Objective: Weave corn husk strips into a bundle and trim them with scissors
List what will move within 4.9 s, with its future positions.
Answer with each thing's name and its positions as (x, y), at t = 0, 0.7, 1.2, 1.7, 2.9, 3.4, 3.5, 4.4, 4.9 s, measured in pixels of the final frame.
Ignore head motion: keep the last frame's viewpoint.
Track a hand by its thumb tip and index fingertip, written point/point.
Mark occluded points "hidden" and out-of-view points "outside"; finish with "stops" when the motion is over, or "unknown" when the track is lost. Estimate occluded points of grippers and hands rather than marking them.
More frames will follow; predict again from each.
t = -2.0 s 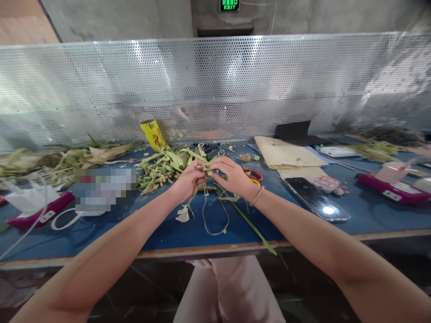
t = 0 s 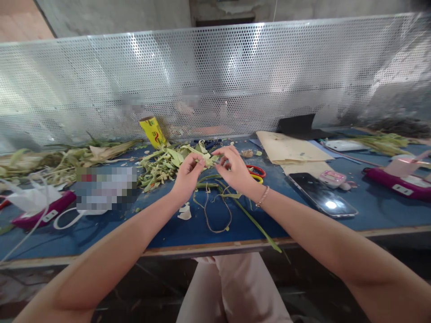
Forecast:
left hand: (205, 161)/(203, 164) (210, 165)/(207, 167) (216, 170)/(211, 169) (215, 171)/(211, 170) (211, 168)/(207, 168) (213, 165)/(208, 166) (213, 166)/(209, 166) (210, 167)/(208, 169) (209, 165)/(206, 168)
right hand: (214, 166)/(213, 159) (216, 166)/(213, 168) (215, 165)/(214, 166) (209, 165)/(215, 172) (214, 160)/(212, 161) (212, 163)/(213, 164) (212, 163)/(213, 164) (213, 162)/(217, 160) (216, 160)/(218, 159)

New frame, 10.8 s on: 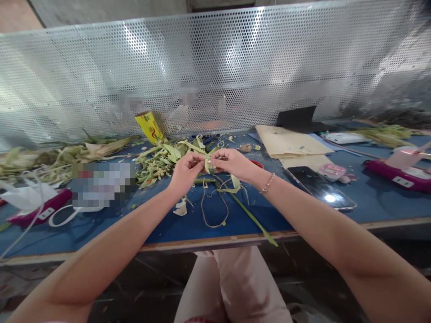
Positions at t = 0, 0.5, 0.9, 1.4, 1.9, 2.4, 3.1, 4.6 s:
left hand: (206, 162)/(205, 160) (205, 162)/(208, 165) (208, 163)/(209, 168) (203, 163)/(203, 169) (204, 160)/(204, 165) (201, 159)/(202, 163) (199, 157)/(198, 162) (197, 156)/(198, 160)
right hand: (208, 162)/(210, 165) (208, 160)/(213, 162) (210, 161)/(214, 162) (209, 159)/(213, 161) (211, 158)/(210, 165) (209, 159)/(209, 165) (208, 159)/(211, 161) (213, 153)/(215, 156)

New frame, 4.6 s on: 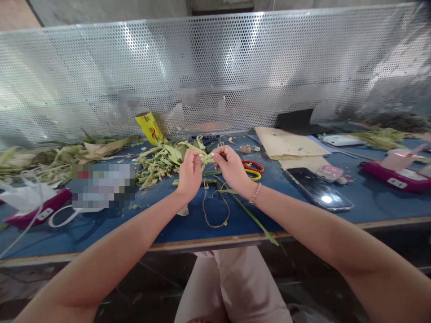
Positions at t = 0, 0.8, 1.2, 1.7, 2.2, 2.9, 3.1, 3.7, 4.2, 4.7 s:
right hand: (215, 154)/(216, 157) (211, 157)/(212, 164) (215, 154)/(215, 160) (217, 150)/(217, 157) (213, 156)/(213, 161) (214, 155)/(215, 161) (213, 154)/(215, 161) (212, 155)/(213, 159) (211, 154)/(213, 158) (209, 157)/(212, 163)

